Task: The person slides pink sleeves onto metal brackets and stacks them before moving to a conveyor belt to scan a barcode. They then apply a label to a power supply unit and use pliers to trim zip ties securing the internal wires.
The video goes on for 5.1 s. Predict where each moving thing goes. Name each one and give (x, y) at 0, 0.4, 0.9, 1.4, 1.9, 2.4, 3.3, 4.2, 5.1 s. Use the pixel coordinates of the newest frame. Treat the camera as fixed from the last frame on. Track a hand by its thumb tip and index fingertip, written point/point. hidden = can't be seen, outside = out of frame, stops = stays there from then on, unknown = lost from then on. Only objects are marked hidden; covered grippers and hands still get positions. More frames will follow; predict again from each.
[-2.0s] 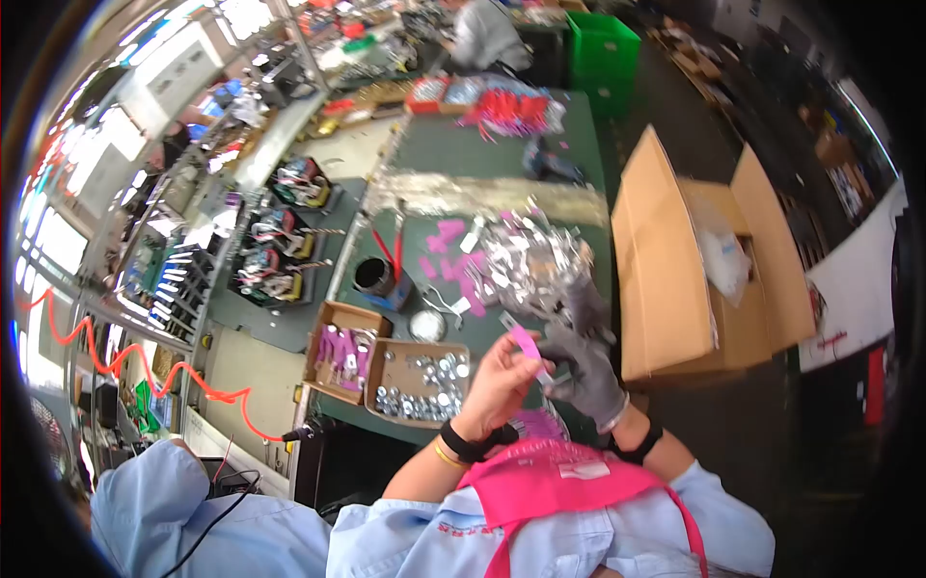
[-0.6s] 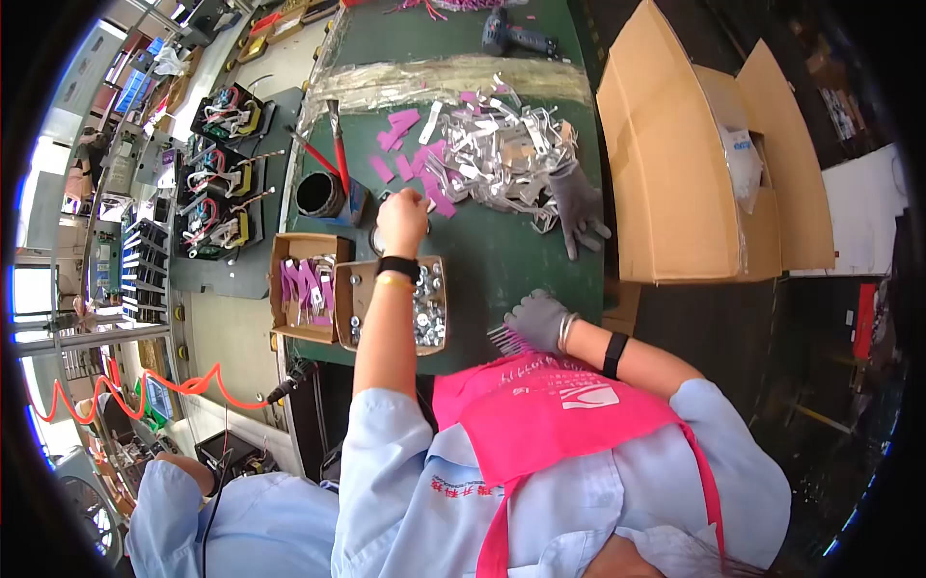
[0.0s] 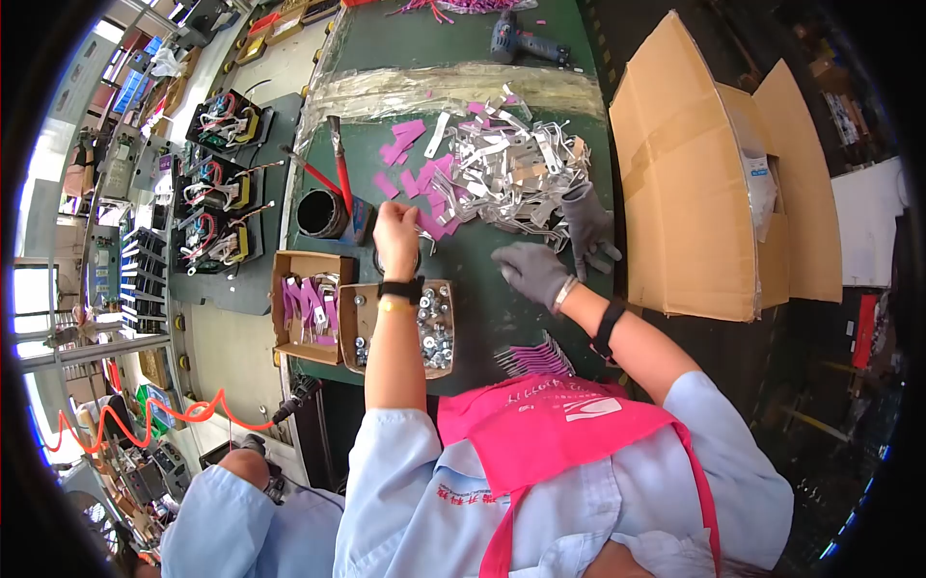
pink sleeve: (418, 228) (432, 321) (433, 294) (505, 325) (490, 323) (453, 256) (502, 271) (567, 343) (517, 331)
bent metal bracket: hidden (440, 222) (492, 259) (526, 298) (533, 313) (549, 340) (528, 310) (557, 335) (511, 331)
left hand: (414, 209)/(406, 211) (420, 312)/(411, 303) (422, 283)/(408, 276) (512, 315)/(496, 307) (492, 320)/(502, 326) (445, 260)/(460, 271) (511, 297)/(500, 268) (590, 366)/(581, 333) (437, 306)/(425, 287)
right hand: (507, 269)/(497, 257) (437, 251)/(432, 237) (481, 252)/(482, 252) (513, 331)/(505, 317) (519, 340)/(514, 330) (553, 350)/(539, 351) (551, 331)/(547, 327) (630, 314)/(575, 317) (523, 332)/(521, 326)

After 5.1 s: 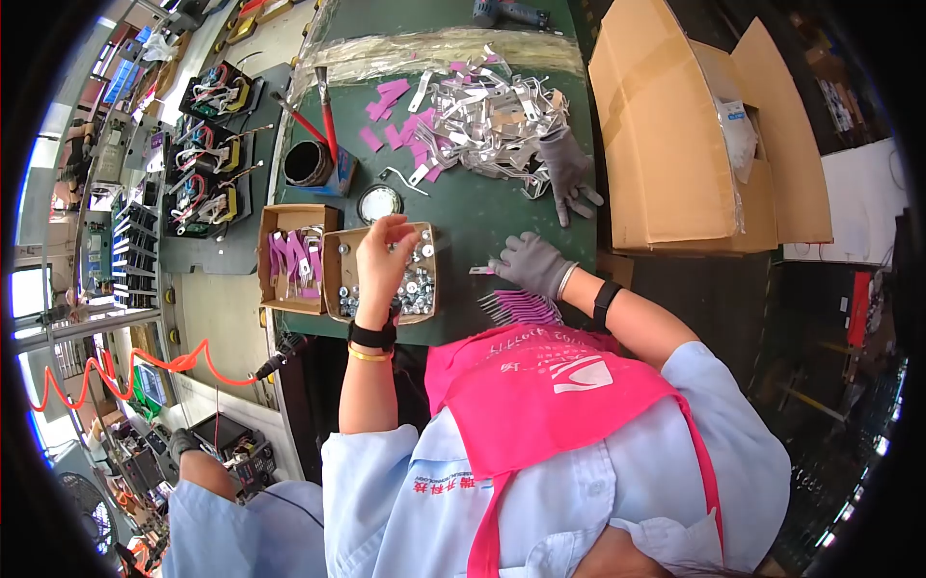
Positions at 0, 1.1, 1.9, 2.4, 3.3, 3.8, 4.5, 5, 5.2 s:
pink sleeve: hidden hidden hidden (401, 147) (439, 158) (470, 182) (487, 200) (495, 212) (492, 240)
bent metal bracket: (404, 181) (466, 187) (505, 222) (500, 197) (490, 208) (496, 209) (490, 201) (491, 206) (491, 237)
left hand: (416, 238)/(405, 221) (458, 215)/(449, 215) (426, 163)/(409, 163) (412, 154)/(408, 163) (451, 164)/(450, 171) (482, 195)/(480, 187) (498, 214)/(494, 204) (509, 239)/(485, 219) (502, 272)/(476, 229)
right hand: (505, 271)/(503, 265) (493, 210)/(481, 191) (523, 243)/(521, 235) (515, 219)/(520, 213) (504, 234)/(512, 233) (502, 225)/(512, 208) (514, 249)/(515, 179) (505, 247)/(496, 200) (499, 238)/(492, 227)

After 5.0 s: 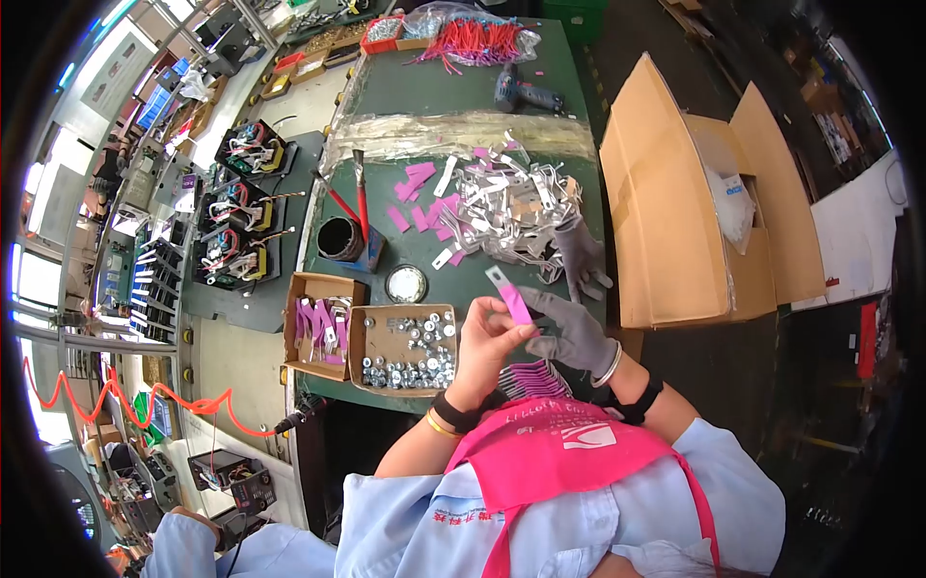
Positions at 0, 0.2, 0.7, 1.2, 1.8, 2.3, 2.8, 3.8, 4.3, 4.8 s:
pink sleeve: (515, 303) (510, 325) (517, 383) hidden hidden hidden hidden hidden hidden hidden
bent metal bracket: (512, 299) (510, 323) (514, 383) hidden hidden hidden hidden hidden hidden hidden
pink sleeve: hidden hidden hidden hidden hidden (497, 353) (480, 293) (476, 284) stops
bent metal bracket: hidden hidden hidden (449, 236) (476, 277) (504, 320) (562, 286) (519, 322) stops
bent metal bracket: hidden hidden hidden (452, 234) (446, 252) (440, 268) stops
nested bent metal brackets: hidden hidden hidden (455, 234) (456, 261) stops
left hand: (526, 327)/(506, 308) (519, 354)/(496, 314) (459, 257)/(442, 250) (459, 258)/(455, 262) (429, 249)/(426, 249) (505, 337)/(499, 336) (479, 308)/(481, 295) (482, 297)/(483, 290) (481, 293)/(482, 294) (490, 298)/(492, 293)
right hand: (524, 335)/(517, 294) (517, 323)/(511, 313) (521, 384)/(522, 374) (517, 365)/(511, 354) (521, 342)/(519, 334) (517, 338)/(506, 320) (561, 297)/(555, 297) (530, 338)/(533, 330) stops

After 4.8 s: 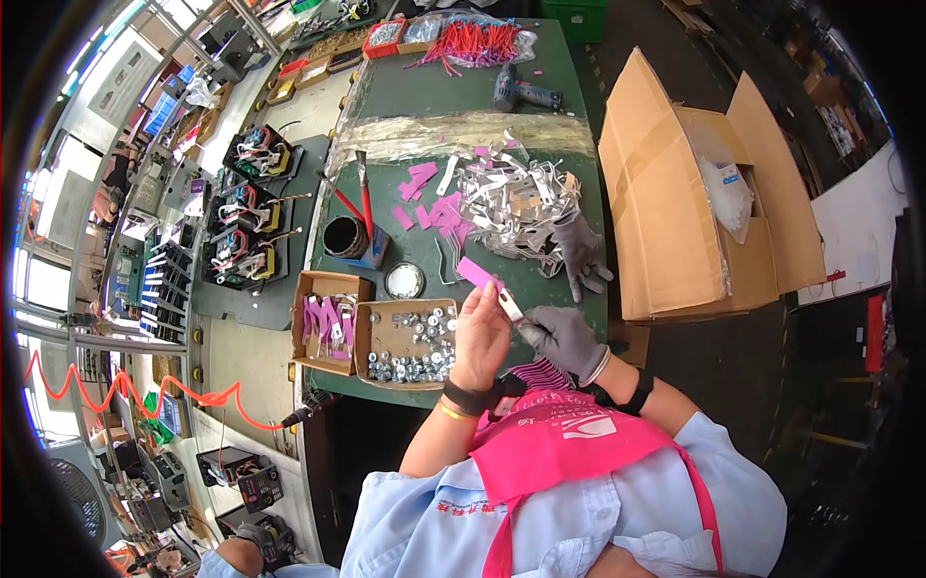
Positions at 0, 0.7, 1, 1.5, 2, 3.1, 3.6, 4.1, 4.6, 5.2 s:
pink sleeve: (477, 275) (494, 300) (509, 298) (523, 323) (502, 339) hidden hidden hidden hidden hidden
bent metal bracket: (514, 311) (526, 321) (525, 319) (519, 318) (500, 339) hidden hidden hidden hidden hidden
bent metal bracket: (440, 266) (440, 266) (440, 266) (440, 266) (440, 266) (440, 266) (440, 256) (501, 262) (540, 275) (548, 275)
left hand: (487, 288)/(489, 284) (502, 310)/(510, 308) (519, 318)/(527, 318) (539, 350)/(541, 344) (483, 365)/(477, 349) (440, 285)/(437, 277) (441, 253)/(430, 255) (495, 277)/(496, 273) (458, 232)/(453, 230) (453, 233)/(451, 234)
right hand: (524, 328)/(529, 325) (530, 337)/(523, 294) (538, 370)/(526, 297) (532, 373)/(522, 304) (517, 341)/(509, 332) (537, 337)/(519, 330) (529, 359)/(518, 355) (508, 275)/(502, 269) (540, 283)/(533, 279) (547, 277)/(541, 277)

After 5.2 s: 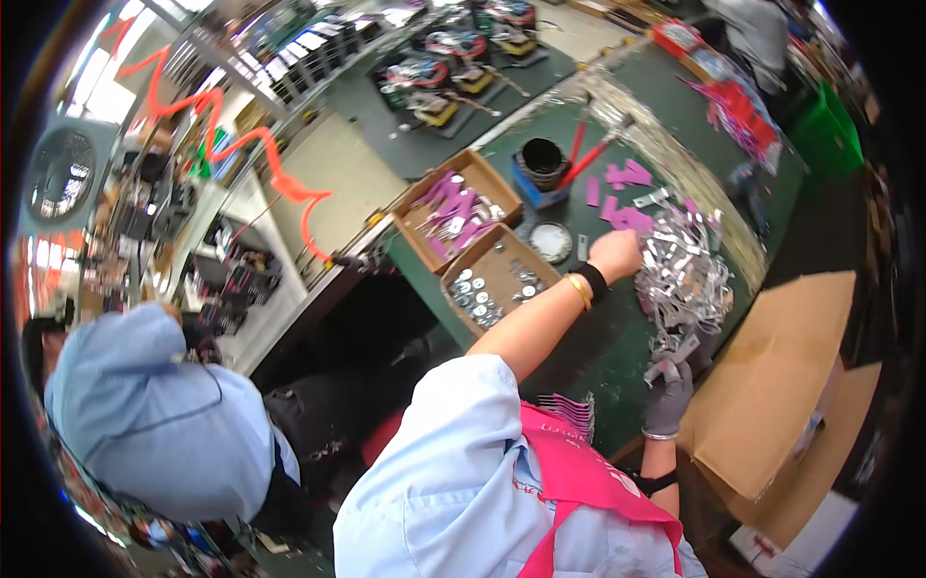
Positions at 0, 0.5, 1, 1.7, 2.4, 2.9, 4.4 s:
pink sleeve: hidden (581, 333) (523, 399) (544, 415) (622, 436) (638, 462) hidden
bent metal bracket: (671, 360) (619, 388) (556, 437) (564, 467) (623, 473) (638, 449) hidden
left hand: (635, 252)/(630, 249) (582, 351)/(580, 353) (536, 411)/(539, 417) (544, 421)/(556, 428) (617, 448)/(628, 453) (630, 475)/(632, 476) (537, 396)/(540, 383)
right hand: (672, 362)/(667, 357) (620, 388)/(614, 381) (553, 446)/(548, 441) (566, 490)/(570, 480) (668, 495)/(652, 437) (679, 494)/(668, 424) (596, 390)/(588, 383)

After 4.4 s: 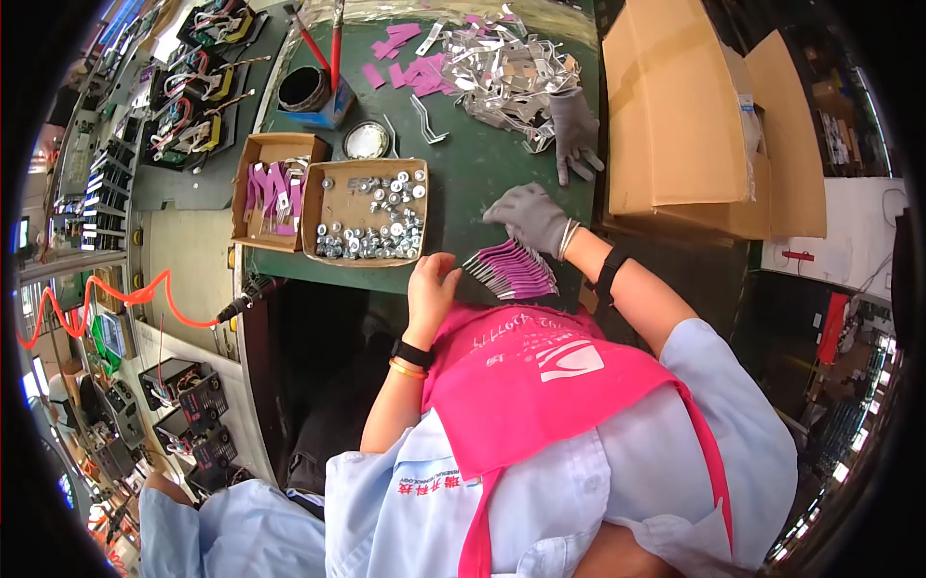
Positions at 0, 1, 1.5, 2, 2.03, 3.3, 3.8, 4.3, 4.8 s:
gray work glove: (574, 134) (493, 324) (544, 441) (522, 509) (519, 517) outside outside outside outside
left hand: (458, 272)/(450, 259) (469, 345)/(477, 313) (537, 466)/(530, 444) (536, 525)/(520, 526) (536, 533)/(519, 535) outside outside outside outside
right hand: (506, 225)/(493, 224) (537, 351)/(528, 352) (565, 472)/(544, 463) (538, 522)/(531, 522) (536, 527)/(529, 527) outside outside outside outside

